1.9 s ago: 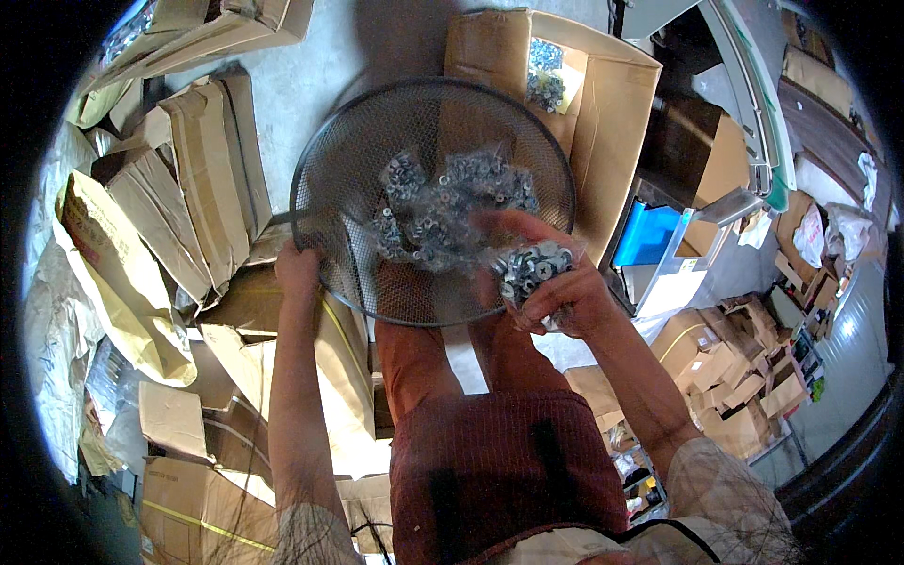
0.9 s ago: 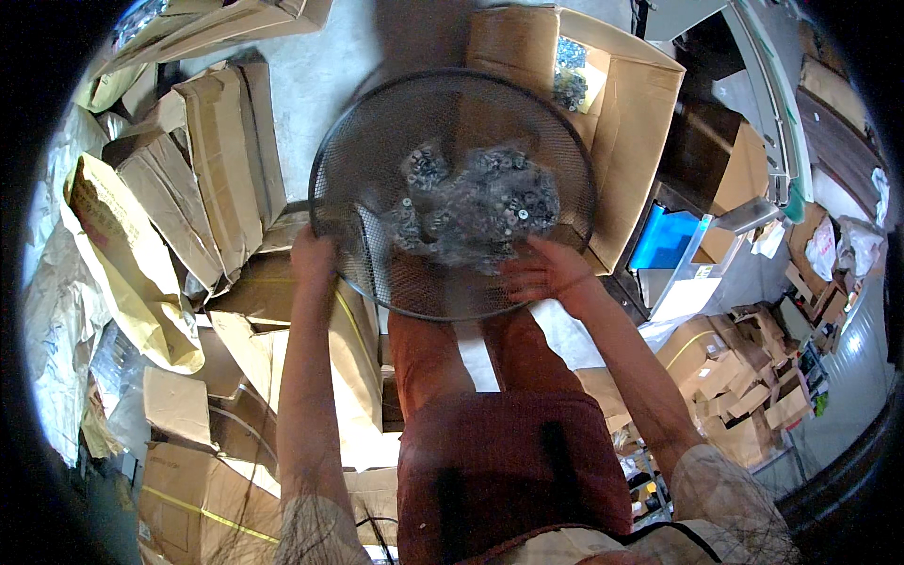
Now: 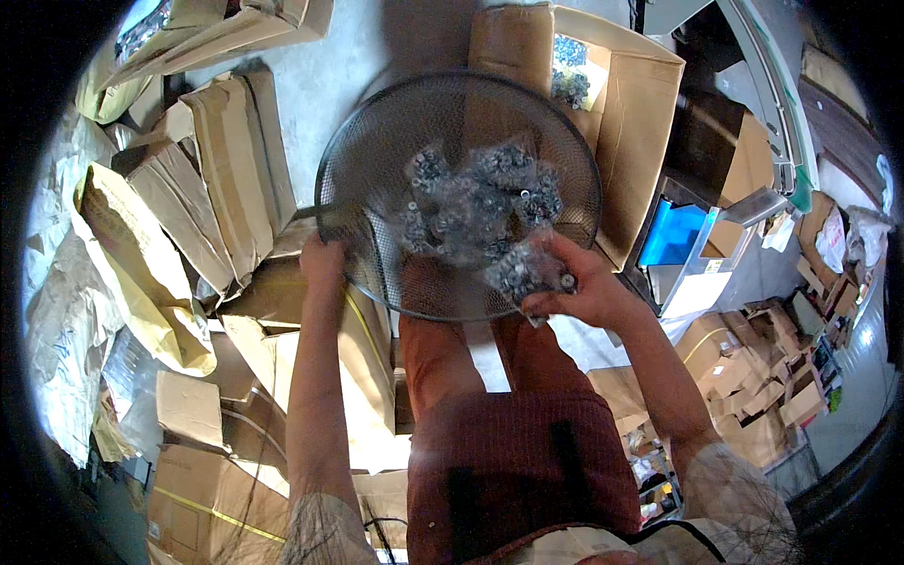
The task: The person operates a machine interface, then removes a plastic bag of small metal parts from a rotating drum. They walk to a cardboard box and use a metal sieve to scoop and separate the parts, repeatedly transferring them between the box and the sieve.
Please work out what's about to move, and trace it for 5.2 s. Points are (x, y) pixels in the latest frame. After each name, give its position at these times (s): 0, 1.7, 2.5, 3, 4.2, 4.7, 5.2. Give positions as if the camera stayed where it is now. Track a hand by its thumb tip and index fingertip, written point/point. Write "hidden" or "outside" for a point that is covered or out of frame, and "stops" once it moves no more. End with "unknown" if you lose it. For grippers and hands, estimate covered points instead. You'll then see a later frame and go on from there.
small plastic bag of metal parts: (525, 273) (505, 331) (498, 335) (505, 317) (520, 283) (516, 226) hidden
small plastic bag of metal parts: (569, 88) (569, 88) (569, 88) (569, 88) (569, 88) (569, 88) (546, 75)
right hand: (528, 303)/(527, 246) (515, 332)/(494, 313) (506, 345)/(501, 321) (509, 316)/(505, 303) (550, 264)/(522, 263) (630, 156)/(613, 151) (533, 87)/(560, 53)

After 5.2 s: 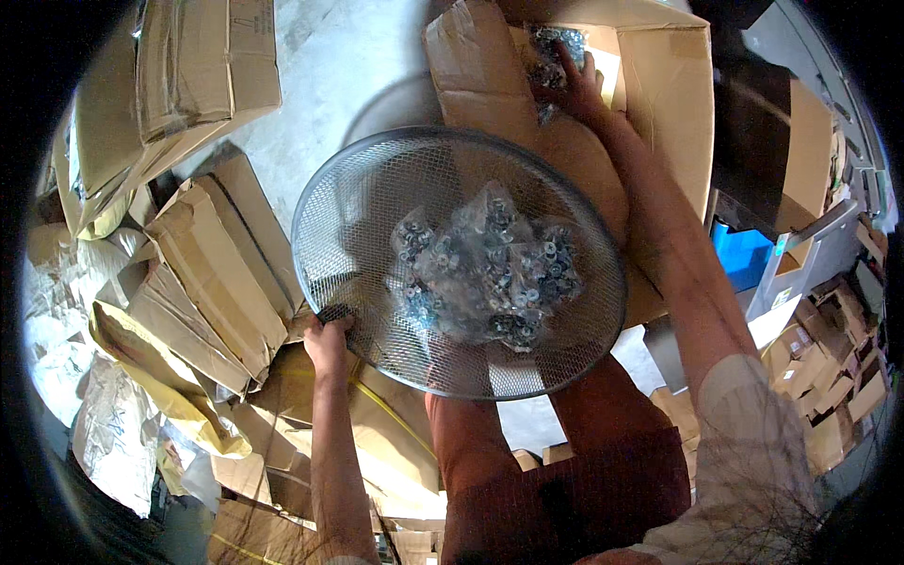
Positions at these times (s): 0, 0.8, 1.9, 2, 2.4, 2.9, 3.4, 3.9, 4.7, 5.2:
round metal mesh sieve: (459, 263) (449, 265) (440, 268) (435, 267) (437, 269) (443, 265) (440, 269) (444, 265) (452, 266) (457, 275)
small plastic bag of metal parts: (548, 78) (554, 123) hidden hidden hidden hidden hidden hidden hidden hidden
small plastic bag of metal parts: (557, 42) (600, 96) (600, 159) (625, 175) (590, 365) hidden hidden hidden hidden hidden
small plastic bag of metal parts: hidden hidden hidden hidden (627, 181) (570, 176) (626, 397) hidden hidden hidden
small plastic bag of metal parts: hidden hidden hidden hidden hidden hidden hidden hidden (537, 256) (533, 374)
pile of bagged metal parts: (483, 268) (470, 267) (460, 267) (455, 268) (457, 262) (455, 266) (449, 271) (448, 270) (435, 280) (449, 288)
left hand: (346, 321)/(338, 310) (342, 320)/(334, 305) (334, 317)/(331, 306) (330, 319)/(325, 311) (336, 320)/(327, 308) (346, 322)/(339, 306) (337, 321)/(328, 307) (344, 325)/(336, 313) (340, 341)/(331, 327) (353, 352)/(342, 327)
right hand: (536, 96)/(557, 46) (572, 135)/(569, 103) (577, 170)/(587, 141) (589, 187)/(601, 161) (618, 419)/(605, 351) (551, 193)/(573, 164) (651, 406)/(648, 363) (525, 196)/(531, 171) (481, 290)/(517, 253) (511, 411)/(528, 354)

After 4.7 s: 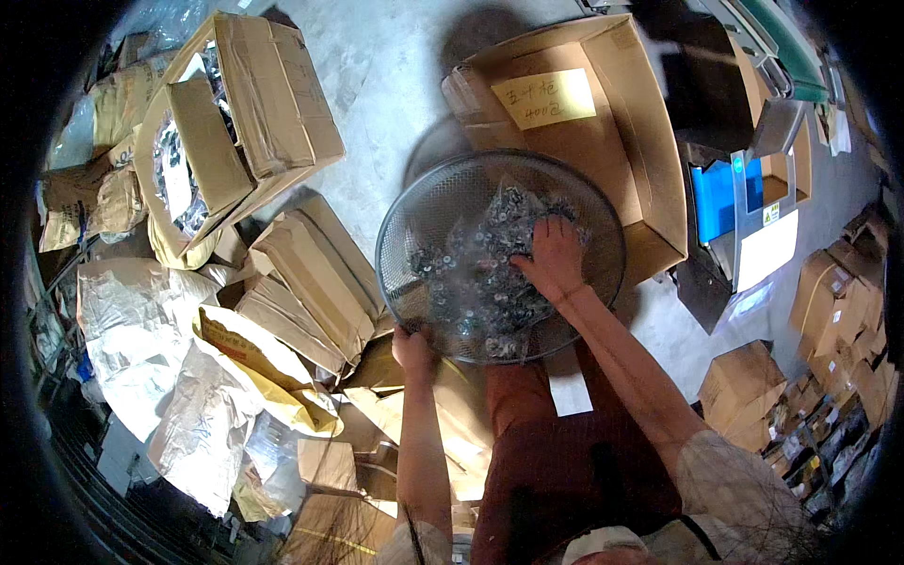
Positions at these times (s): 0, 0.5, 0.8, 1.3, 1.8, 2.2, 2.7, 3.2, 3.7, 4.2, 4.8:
round metal mesh sieve: (500, 256) (504, 257) (504, 256) (502, 255) (501, 257) (498, 259) (500, 276) (687, 412) (656, 484) (665, 482) (672, 482)
small plastic bag of metal parts: (554, 226) (555, 288) (550, 323) (550, 328) (553, 334) (546, 296) hidden hidden hidden hidden hidden
pile of bagged metal parts: (489, 268) (498, 271) (499, 269) (495, 271) (497, 272) (494, 276) (512, 295) (721, 460) (693, 528) (686, 519) (692, 515)
left hand: (419, 325)/(410, 317) (431, 328)/(421, 311) (428, 329)/(419, 313) (427, 329)/(416, 312) (427, 330)/(417, 314) (426, 332)/(419, 318) (417, 354)/(399, 351) (562, 455)/(543, 434) (644, 474)/(660, 455) (698, 464)/(706, 457) (710, 466)/(709, 465)
right hand: (519, 258)/(539, 226) (544, 316)/(550, 277) (531, 338)/(548, 304) (523, 353)/(541, 324) (530, 353)/(542, 322) (564, 277)/(565, 266) (611, 230)/(617, 212) (759, 425)/(756, 426) (654, 500)/(664, 496) (632, 499)/(637, 497) (633, 499)/(630, 497)

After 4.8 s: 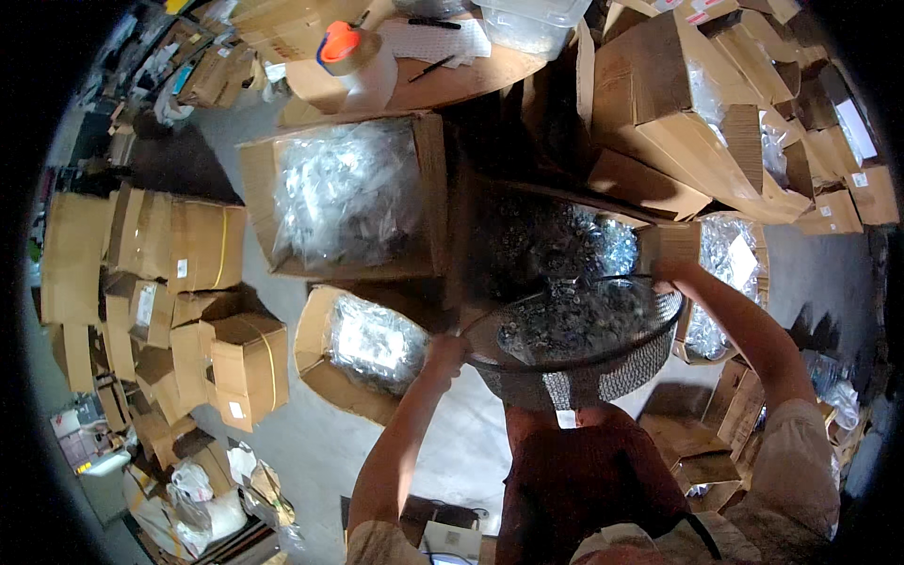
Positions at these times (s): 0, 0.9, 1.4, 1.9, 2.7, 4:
round metal mesh sieve: (569, 342) (571, 319) (558, 384) (483, 466) (498, 497) hidden
pile of bagged metal parts: (572, 319) (542, 199) (542, 199) (542, 199) (542, 199) hidden
left hand: (468, 338)/(470, 341) (459, 323)/(461, 331) (484, 466)/(480, 458) (465, 545)/(437, 537) outside unknown
right hand: (658, 282)/(659, 275) (654, 251)/(657, 248) (598, 277)/(600, 272) (574, 305)/(550, 274) (628, 269)/(604, 269) (612, 431)/(603, 415)

